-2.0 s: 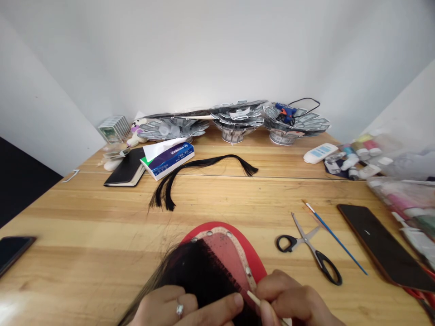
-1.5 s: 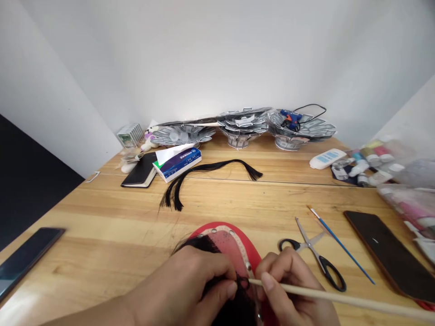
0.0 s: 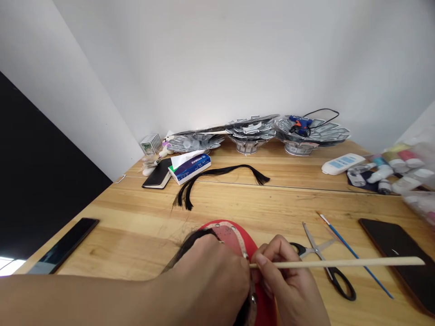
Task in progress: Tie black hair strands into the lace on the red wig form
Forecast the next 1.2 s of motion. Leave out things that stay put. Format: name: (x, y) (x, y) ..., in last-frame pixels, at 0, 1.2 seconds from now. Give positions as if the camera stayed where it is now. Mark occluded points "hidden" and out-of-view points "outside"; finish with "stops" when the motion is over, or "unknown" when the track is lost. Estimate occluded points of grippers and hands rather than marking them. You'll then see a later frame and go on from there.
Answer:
long wooden hook needle: (338, 263) (321, 252)

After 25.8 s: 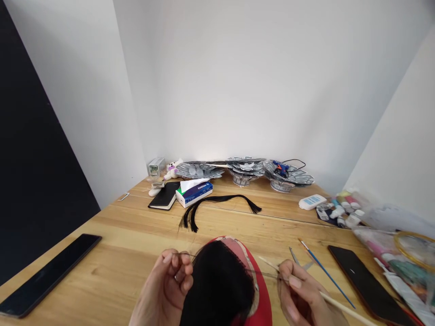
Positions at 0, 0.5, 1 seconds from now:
long wooden hook needle: hidden (364, 301) (324, 297)
thin black hair strand: (192, 256) (272, 263) (254, 276)

